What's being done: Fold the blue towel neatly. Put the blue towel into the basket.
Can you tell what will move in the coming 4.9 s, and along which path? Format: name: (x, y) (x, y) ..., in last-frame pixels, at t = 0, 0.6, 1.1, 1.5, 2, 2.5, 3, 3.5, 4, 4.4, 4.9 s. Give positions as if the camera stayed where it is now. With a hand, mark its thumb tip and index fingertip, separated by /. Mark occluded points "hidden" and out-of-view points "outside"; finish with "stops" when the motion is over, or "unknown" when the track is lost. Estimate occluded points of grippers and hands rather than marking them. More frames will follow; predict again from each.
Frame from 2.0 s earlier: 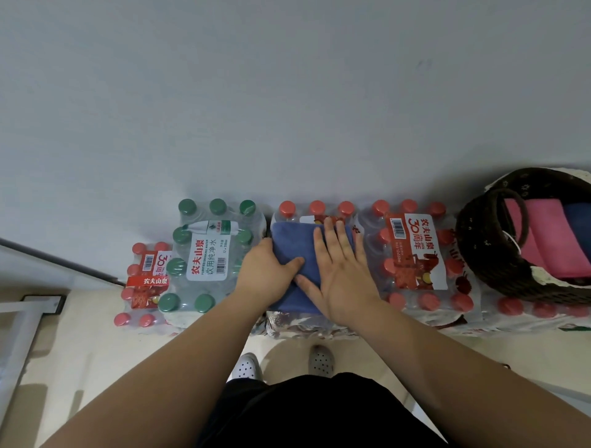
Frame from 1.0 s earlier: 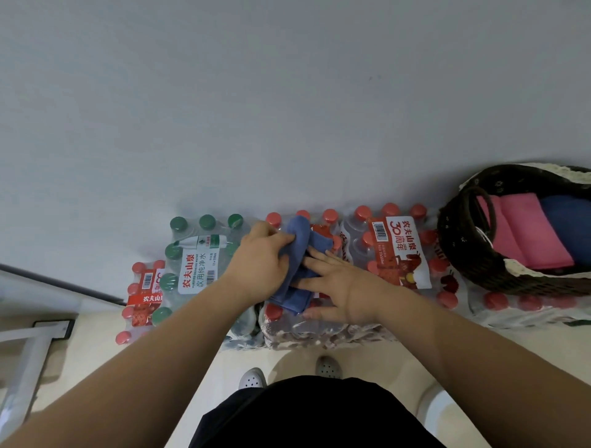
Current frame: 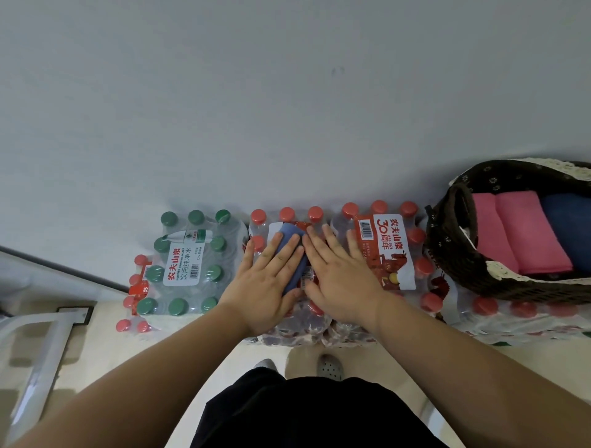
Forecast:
blue towel: (296, 263) (286, 262) (294, 261) (373, 216) (557, 194) (482, 225) (489, 233) (475, 231) (484, 235) (485, 232) (501, 218)
left hand: (301, 286)/(298, 248) (286, 272)/(300, 241) (295, 279)/(308, 241) (389, 229)/(392, 184) (551, 203)/(556, 153) (482, 239)/(471, 204) (476, 245)/(466, 208) (475, 240)/(471, 196) (465, 245)/(457, 201) (476, 242)/(466, 200) (533, 258)/(520, 210)
right hand: (305, 276)/(306, 232) (278, 278)/(307, 230) (288, 285)/(315, 231) (387, 204)/(408, 159) (584, 163)/outside (493, 207)/(498, 177) (485, 242)/(473, 191) (467, 230)/(464, 187) (487, 250)/(472, 198) (490, 246)/(471, 195) (542, 248)/(556, 198)

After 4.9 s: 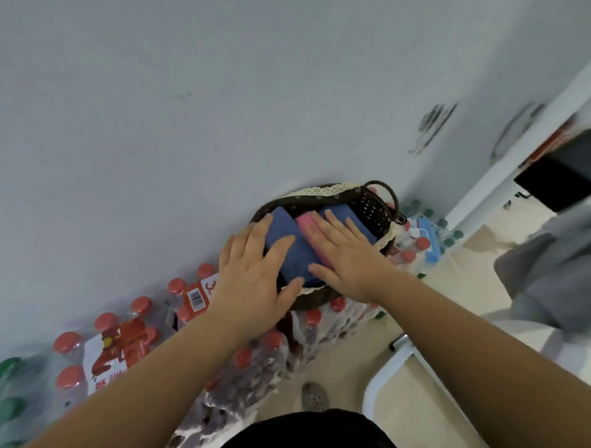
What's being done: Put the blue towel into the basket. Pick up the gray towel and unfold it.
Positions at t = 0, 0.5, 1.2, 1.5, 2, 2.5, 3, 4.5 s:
gray towel: (552, 272) (552, 272) (582, 265) (585, 264) (457, 323) outside outside outside
left hand: (299, 278)/(284, 241) (452, 306)/(450, 257) outside/(580, 244) outside/(586, 250) (433, 333)/(433, 324) outside outside outside
right hand: (309, 264)/(308, 220) (467, 295)/(493, 263) outside outside (487, 314)/(474, 302) (310, 427)/(301, 414) outside (198, 379)/(191, 376)

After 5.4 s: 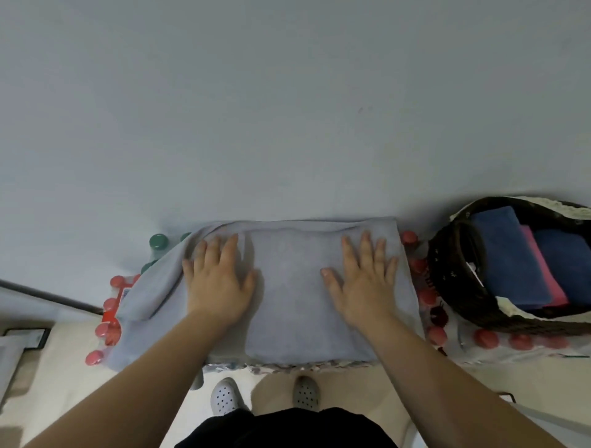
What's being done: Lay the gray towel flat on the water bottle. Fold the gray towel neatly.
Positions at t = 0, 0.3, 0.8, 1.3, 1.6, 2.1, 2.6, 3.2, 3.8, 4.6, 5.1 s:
gray towel: (272, 289) (280, 292) (280, 297) (268, 295) (244, 298) (217, 299) (225, 299) (221, 298) (244, 288) (318, 295) (332, 293)
left hand: (252, 271)/(231, 240) (211, 288)/(194, 263) (152, 305)/(143, 293) (124, 258)/(115, 258) (120, 274)/(118, 287) (128, 277)/(127, 283) (118, 298)/(117, 306) (87, 363)/(96, 359) (152, 356)/(147, 344) (327, 342)/(330, 327) (379, 345)/(371, 325)
right hand: (328, 268)/(351, 235) (339, 272)/(363, 239) (268, 291)/(278, 249) (275, 296)/(288, 252) (243, 296)/(259, 257) (115, 275)/(132, 252) (95, 257)/(129, 230) (89, 242)/(133, 223) (155, 214)/(156, 202) (307, 241)/(315, 229) (340, 252)/(354, 233)

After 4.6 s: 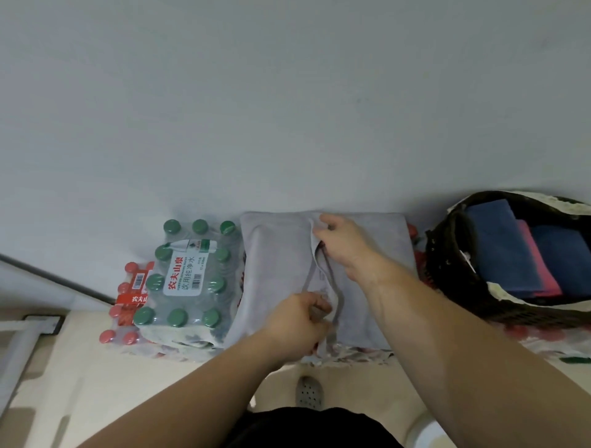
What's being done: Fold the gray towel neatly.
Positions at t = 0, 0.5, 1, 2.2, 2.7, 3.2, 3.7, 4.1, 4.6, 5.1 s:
gray towel: (319, 279) (332, 277) (339, 271) (277, 274) (204, 275) (208, 280) (221, 279) (220, 279) (210, 275) (229, 278)
left hand: (325, 322)/(329, 308) (374, 324)/(367, 308) (277, 320)/(255, 323) (170, 335)/(182, 329) (101, 329)/(103, 328) (143, 292)/(131, 290) (232, 327)/(218, 329) (231, 352)/(223, 343) (205, 328)/(197, 332) (276, 332)/(272, 331)
right hand: (310, 229)/(318, 219) (340, 240)/(355, 224) (253, 250)/(253, 228) (170, 240)/(198, 223) (96, 245)/(133, 222) (237, 248)/(262, 223) (251, 262)/(269, 229) (224, 244)/(237, 220) (220, 227)/(227, 213) (287, 242)/(289, 226)

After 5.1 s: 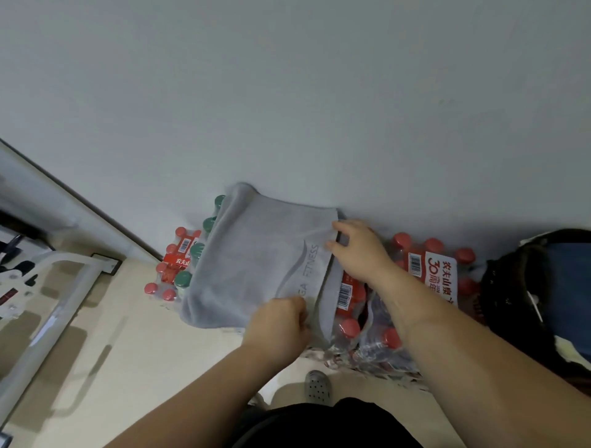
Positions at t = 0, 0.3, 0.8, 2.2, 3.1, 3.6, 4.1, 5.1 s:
gray towel: (264, 263) (266, 264) (274, 263) (265, 288) (224, 307) (157, 359) (295, 409) (276, 350)
left hand: (299, 326)/(296, 325) (303, 326)/(300, 324) (316, 307)/(318, 313) (214, 252)/(220, 228) (172, 272)/(174, 264) (85, 296)/(54, 291) (240, 407)/(254, 354) (216, 288)/(218, 285)
right hand: (328, 240)/(332, 224) (334, 225)/(336, 208) (323, 251)/(338, 224) (326, 260)/(334, 243) (314, 303)/(297, 299) (280, 411)/(276, 408) (295, 356)/(288, 354) (389, 352)/(388, 348)

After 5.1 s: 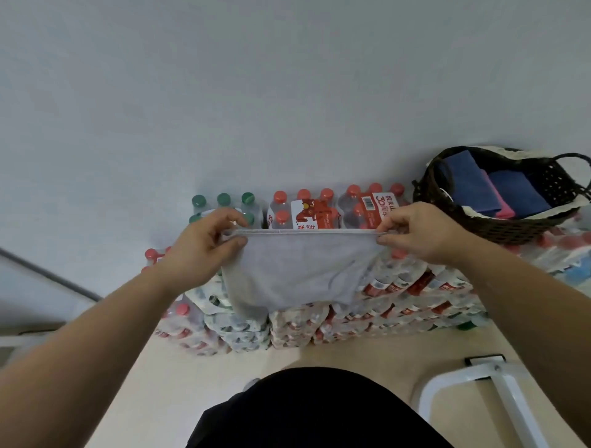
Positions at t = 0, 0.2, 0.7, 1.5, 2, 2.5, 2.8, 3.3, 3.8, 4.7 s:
gray towel: (303, 268) (300, 266) (290, 259) (268, 256) (270, 240) (265, 216) (264, 228) (266, 237) (262, 237) (260, 222)
left hand: (241, 240)/(247, 231) (231, 236)/(240, 232) (213, 229)/(206, 228) (206, 222)/(208, 221) (211, 197)/(216, 194) (205, 169)/(211, 163) (197, 217)/(202, 211) (196, 266)/(201, 262) (218, 241)/(216, 233) (238, 220)/(224, 196)
right hand: (377, 241)/(376, 238) (372, 232)/(372, 232) (373, 224)/(372, 225) (326, 223)/(326, 224) (323, 192)/(318, 193) (320, 168)/(319, 166) (328, 209)/(325, 203) (332, 258)/(328, 249) (300, 239)/(310, 233) (276, 211)/(299, 189)

